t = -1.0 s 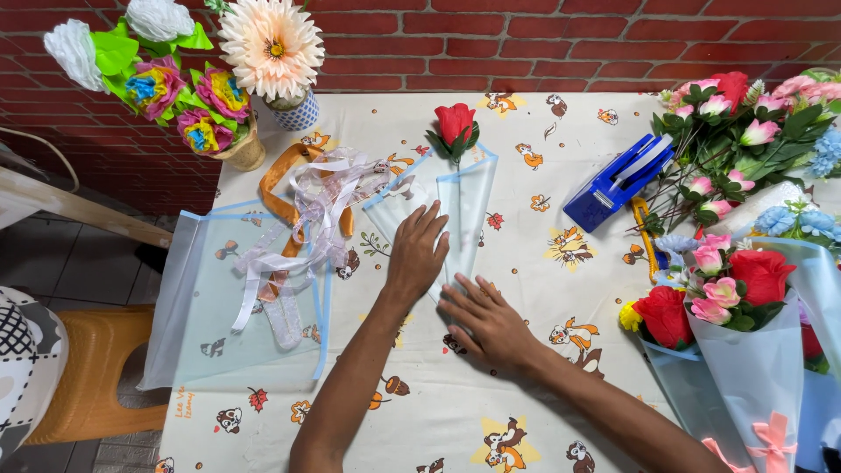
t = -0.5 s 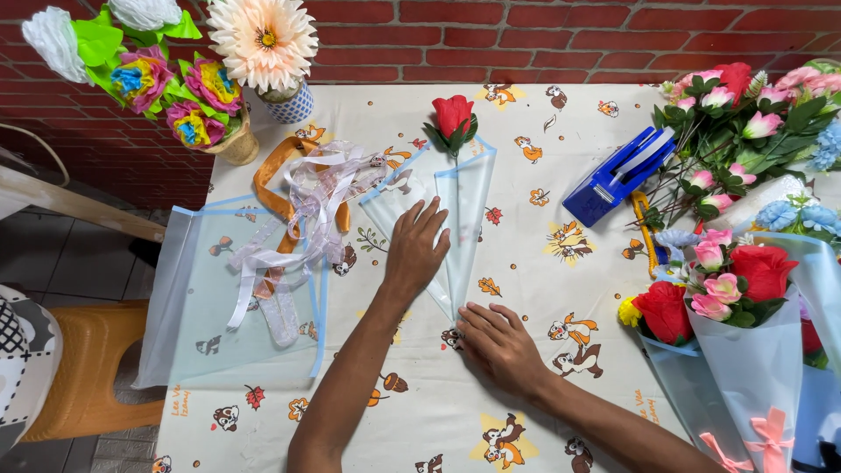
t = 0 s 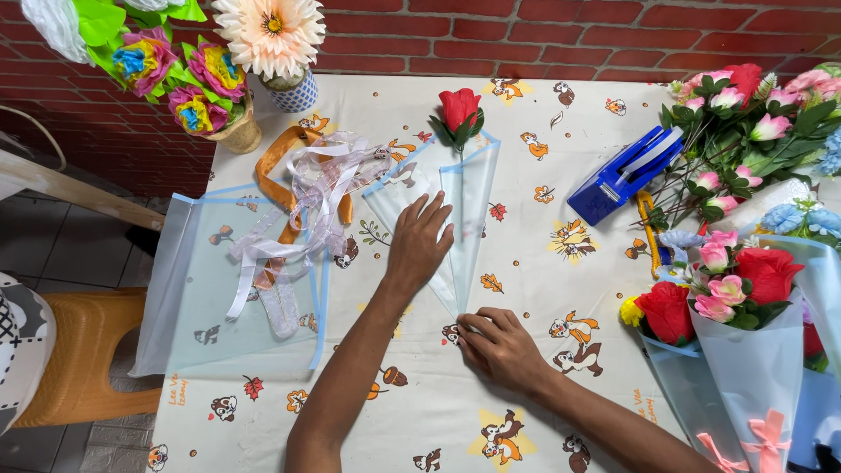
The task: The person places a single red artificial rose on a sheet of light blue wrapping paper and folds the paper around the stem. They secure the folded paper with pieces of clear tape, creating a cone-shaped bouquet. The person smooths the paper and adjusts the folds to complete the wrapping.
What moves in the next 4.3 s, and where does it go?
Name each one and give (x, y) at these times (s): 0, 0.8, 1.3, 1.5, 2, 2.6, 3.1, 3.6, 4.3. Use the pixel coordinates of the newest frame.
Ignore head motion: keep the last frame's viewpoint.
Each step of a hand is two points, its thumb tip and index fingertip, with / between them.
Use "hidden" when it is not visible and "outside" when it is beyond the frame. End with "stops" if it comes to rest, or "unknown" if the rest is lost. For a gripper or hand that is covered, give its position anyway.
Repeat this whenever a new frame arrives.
left hand: (450, 227)/(450, 207) (452, 224)/(454, 200) (453, 225)/(457, 194) (452, 224)/(456, 194) (453, 222)/(457, 194) (449, 217)/(452, 184) (456, 216)/(450, 180) (454, 226)/(446, 172) (399, 221)/(392, 229)
right hand: (460, 338)/(459, 330) (461, 343)/(462, 335) (458, 341)/(457, 331) (458, 324)/(455, 311) (443, 280)/(443, 271) (448, 287)/(442, 276) (459, 267)/(452, 240) (452, 264)/(451, 179) (453, 264)/(444, 176)

